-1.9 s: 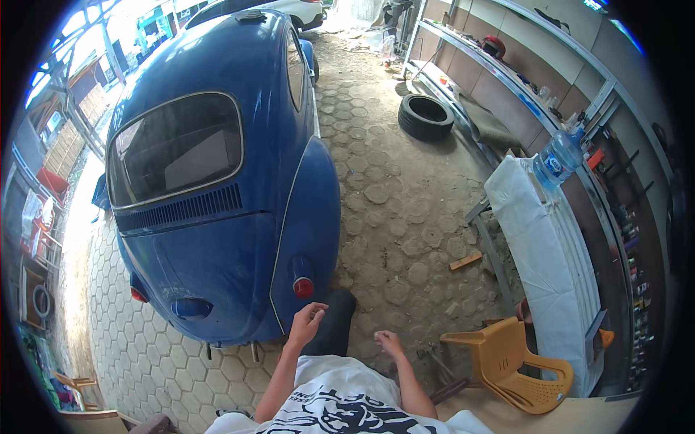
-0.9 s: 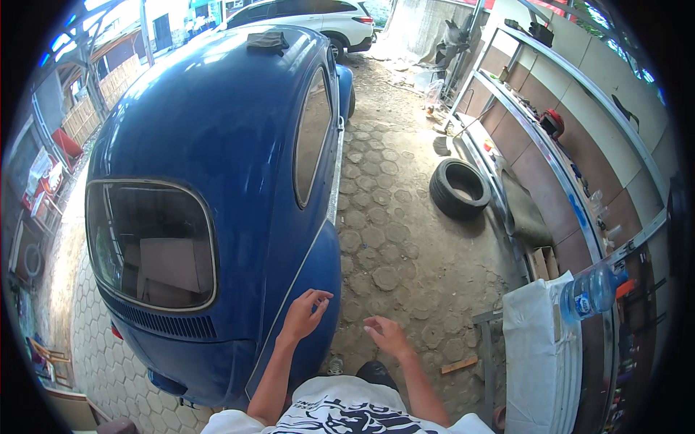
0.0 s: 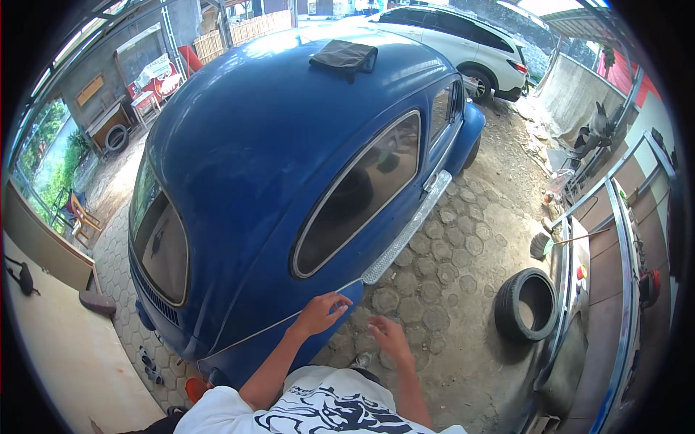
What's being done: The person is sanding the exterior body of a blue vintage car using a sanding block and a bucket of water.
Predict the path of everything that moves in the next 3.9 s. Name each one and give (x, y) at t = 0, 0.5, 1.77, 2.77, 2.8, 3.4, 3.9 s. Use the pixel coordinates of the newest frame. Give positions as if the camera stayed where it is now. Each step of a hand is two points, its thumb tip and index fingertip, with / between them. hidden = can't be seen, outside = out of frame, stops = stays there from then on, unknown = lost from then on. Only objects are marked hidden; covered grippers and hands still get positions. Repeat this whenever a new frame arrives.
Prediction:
gray and blue microfiber cloth: (344, 56) (344, 56) (397, 220) (387, 326) (383, 330) (277, 357) (195, 376)
left hand: (345, 308)/(349, 303) (366, 117)/(366, 107) (395, 190)/(389, 181) (364, 309)/(364, 303) (361, 309)/(362, 304) (250, 337)/(255, 331) (222, 371)/(227, 367)
right hand: (371, 326)/(372, 318) (400, 283)/(398, 277) (426, 236)/(421, 221) (407, 337)/(405, 336) (408, 338)/(406, 337) (347, 351)/(338, 347) (261, 380)/(263, 360)

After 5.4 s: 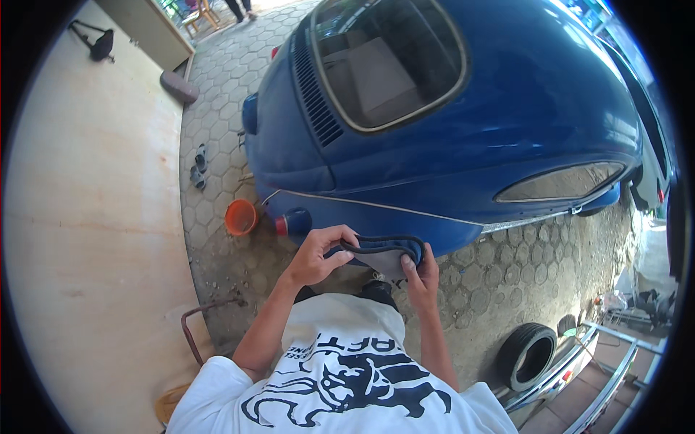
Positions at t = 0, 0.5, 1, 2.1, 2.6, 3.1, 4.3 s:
gray and blue microfiber cloth: (380, 255) (227, 272) (191, 289) (153, 178) (138, 176) (136, 187) (169, 132)
left hand: (350, 255)/(355, 249) (225, 294)/(229, 280) (178, 287)/(181, 283) (150, 167)/(158, 162) (137, 170)/(147, 161) (132, 184)/(143, 171) (176, 120)/(191, 115)
right hand: (405, 254)/(404, 249) (234, 254)/(232, 251) (188, 273)/(196, 278) (160, 184)/(168, 178) (132, 188)/(142, 182) (134, 191)/(148, 189) (163, 133)/(177, 140)

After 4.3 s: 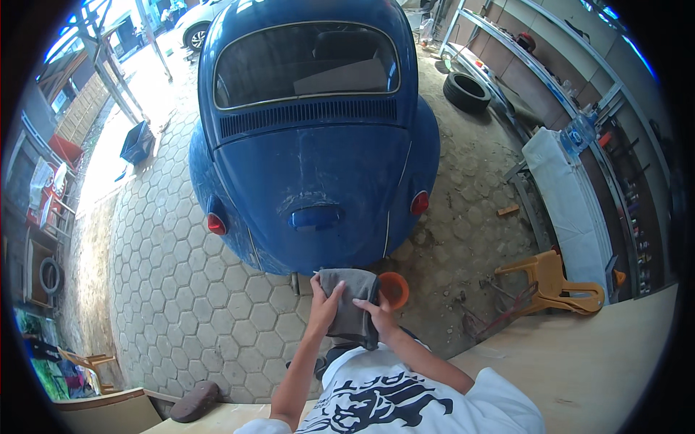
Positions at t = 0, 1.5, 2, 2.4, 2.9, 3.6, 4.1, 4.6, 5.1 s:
gray and blue microfiber cloth: (349, 301) (356, 139) (372, 141) (361, 139) (391, 138) (392, 141) (397, 122) (397, 124) (398, 110)
left hand: (337, 281)/(324, 271) (310, 151)/(309, 137) (311, 156)/(311, 144) (308, 158)/(307, 145) (304, 159)/(302, 144) (358, 117)/(360, 103) (356, 120)/(355, 108) stops
right hand: (357, 301)/(361, 286) (351, 157)/(360, 135) (368, 156)/(370, 137) (358, 156)/(358, 136) (382, 146)/(391, 135) (383, 150)/(391, 136) (393, 134)/(396, 117) (394, 136)/(395, 118) (397, 124)/(397, 107)

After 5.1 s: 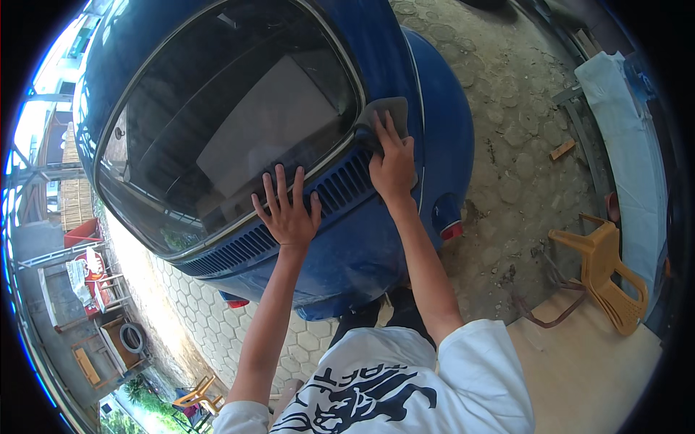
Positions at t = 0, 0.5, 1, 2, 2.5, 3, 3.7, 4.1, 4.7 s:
gray and blue microfiber cloth: (382, 124) (397, 131) (364, 158) (371, 171) (359, 273) (308, 337) (317, 353) (343, 368) (431, 404)
left hand: (311, 191)/(298, 168) (315, 189)/(304, 166) (310, 184)/(305, 159) (323, 176)/(319, 152) (316, 262)/(311, 233) (291, 335)/(280, 306) (307, 340)/(312, 320) (348, 358)/(347, 339) (429, 412)/(436, 398)
right hand: (386, 155)/(378, 119) (397, 163)/(386, 128) (366, 189)/(351, 154) (371, 196)/(365, 161) (375, 280)/(371, 260) (322, 335)/(317, 320) (330, 348)/(335, 338) (366, 366)/(360, 354) (448, 401)/(447, 396)

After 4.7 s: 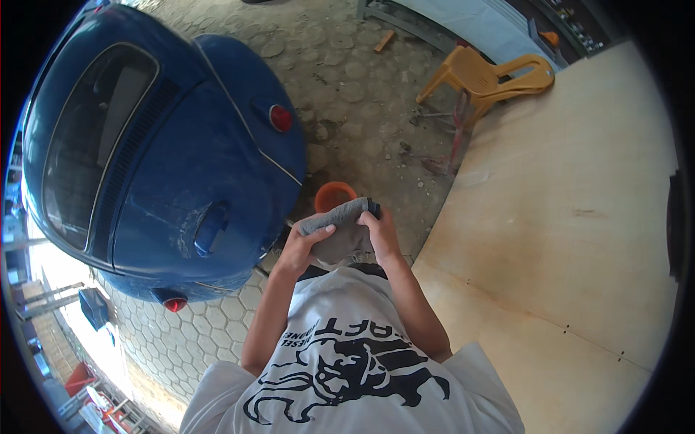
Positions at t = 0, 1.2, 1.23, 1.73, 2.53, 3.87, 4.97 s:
gray and blue microfiber cloth: (339, 228) (421, 129) (420, 123) (399, 81) (344, 23) outside (103, 17)
left hand: (333, 228)/(337, 216) (418, 107)/(413, 125) (415, 102)/(411, 120) (387, 68)/(388, 80) (327, 19)/(335, 28) (177, 17)/(176, 22) (140, 27)/(135, 30)
right hand: (361, 216)/(357, 213) (431, 138)/(434, 104) (432, 130)/(433, 99) (404, 74)/(402, 73) (346, 15)/(342, 18) outside (115, 23)/(106, 22)

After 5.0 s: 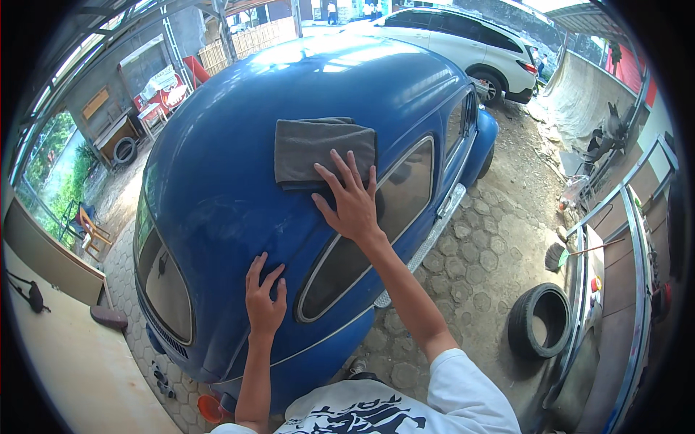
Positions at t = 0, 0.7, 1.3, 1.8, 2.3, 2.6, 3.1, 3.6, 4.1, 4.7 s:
gray and blue microfiber cloth: (324, 152) (320, 105) (325, 118) (318, 132) (297, 92) (292, 93) (292, 93) (292, 93) (292, 93) hidden
left hand: (280, 281)/(281, 269) (292, 196)/(289, 174) (288, 259)/(286, 240) (274, 246)/(272, 227) (270, 219)/(270, 205) (266, 249)/(266, 234) (263, 332)/(259, 317) (273, 427)/(270, 419) outside outside
right hand: (316, 197)/(318, 167) (319, 135)/(318, 113) (338, 209)/(343, 184) (313, 163)/(321, 141) (289, 111)/(302, 91) (295, 169)/(299, 142) (310, 182)/(311, 157) (337, 302)/(336, 282) (336, 412)/(344, 410) (267, 417)/(272, 416)

